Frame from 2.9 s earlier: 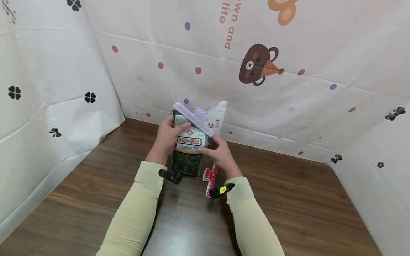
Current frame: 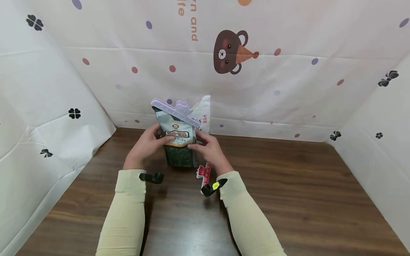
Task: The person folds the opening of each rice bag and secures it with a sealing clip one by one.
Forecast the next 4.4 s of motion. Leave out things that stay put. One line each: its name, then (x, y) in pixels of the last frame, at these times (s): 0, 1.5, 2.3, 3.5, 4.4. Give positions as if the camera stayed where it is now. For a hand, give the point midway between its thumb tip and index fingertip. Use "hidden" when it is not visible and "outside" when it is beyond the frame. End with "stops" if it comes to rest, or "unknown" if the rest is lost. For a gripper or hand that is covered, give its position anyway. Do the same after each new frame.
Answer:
green KO-KO rice bag: (177, 139) (214, 122) (233, 124) (240, 123) (240, 123)
lavender sealing clip: (177, 112) (217, 93) (237, 96) (248, 97) (249, 97)
left hand: (174, 131) (210, 109) (230, 111) (234, 113) (229, 117)
right hand: (191, 137) (228, 119) (246, 121) (256, 126) (258, 125)

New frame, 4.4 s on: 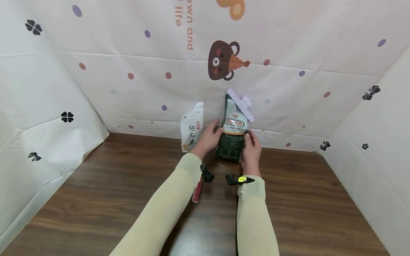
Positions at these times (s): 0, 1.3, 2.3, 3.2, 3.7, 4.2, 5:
white rice bag: (192, 128) (192, 128) (190, 130) (190, 129) (191, 129) (192, 131) (188, 137)
left hand: (223, 123) (201, 121) (182, 115) (180, 115) (184, 116) (185, 121) (183, 125)
right hand: (251, 131) (246, 122) (211, 116) (200, 114) (200, 112) (200, 112) (193, 121)

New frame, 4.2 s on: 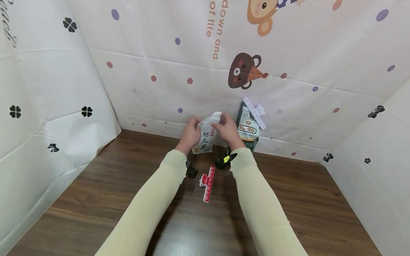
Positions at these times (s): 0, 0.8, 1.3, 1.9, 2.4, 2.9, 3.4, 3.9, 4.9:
white rice bag: (206, 134) (204, 140) (197, 149) (197, 159) (198, 159) (198, 159) (198, 159) (198, 158) (201, 154)
left hand: (201, 124) (199, 128) (192, 135) (192, 143) (199, 139) (200, 140) (196, 144) (193, 145) (201, 163)
right hand: (216, 117) (210, 124) (204, 130) (203, 136) (203, 137) (199, 139) (201, 139) stops

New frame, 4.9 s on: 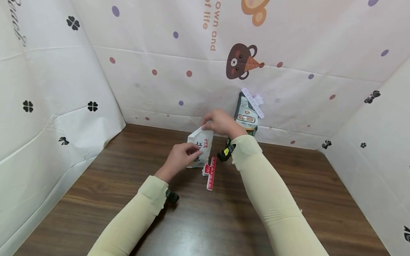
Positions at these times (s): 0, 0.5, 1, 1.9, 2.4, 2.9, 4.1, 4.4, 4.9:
red sealing clip: (211, 172) (211, 172) (211, 172) (211, 179) (207, 181) (208, 178) (198, 162) (194, 156) (186, 151)
left hand: (202, 152) (207, 167) (206, 170) (207, 176) (208, 175) (210, 176) (197, 158) (192, 154) (185, 148)

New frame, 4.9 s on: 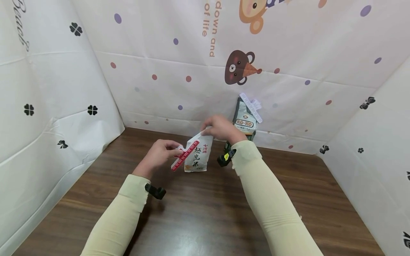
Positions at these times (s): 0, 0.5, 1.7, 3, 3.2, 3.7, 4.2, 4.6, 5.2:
red sealing clip: (184, 154) (179, 152) (177, 151) (184, 146) (186, 144) (187, 144) (188, 143) (190, 141) (192, 140)
left hand: (183, 151) (178, 149) (176, 147) (183, 143) (184, 142) (186, 140) (188, 139) (189, 138) (191, 136)

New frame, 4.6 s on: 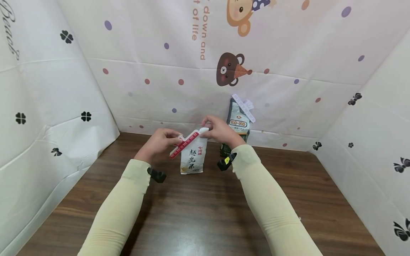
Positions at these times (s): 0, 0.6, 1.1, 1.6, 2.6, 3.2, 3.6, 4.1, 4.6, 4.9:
white rice bag: (193, 153) (194, 153) (194, 153) (194, 153) (194, 153) (193, 152) (193, 152) (194, 150) (198, 143) (199, 139)
red sealing clip: (184, 143) (186, 142) (188, 141) (188, 141) (187, 140) (187, 140) (187, 140) (187, 137) (191, 130) (193, 127)
left hand: (183, 140) (185, 138) (187, 136) (187, 136) (186, 149) (186, 153) (187, 153) (186, 153) (190, 144) (192, 140)
right hand: (202, 131) (203, 132) (203, 132) (204, 132) (204, 133) (202, 137) (200, 149) (200, 152) (204, 144) (206, 140)

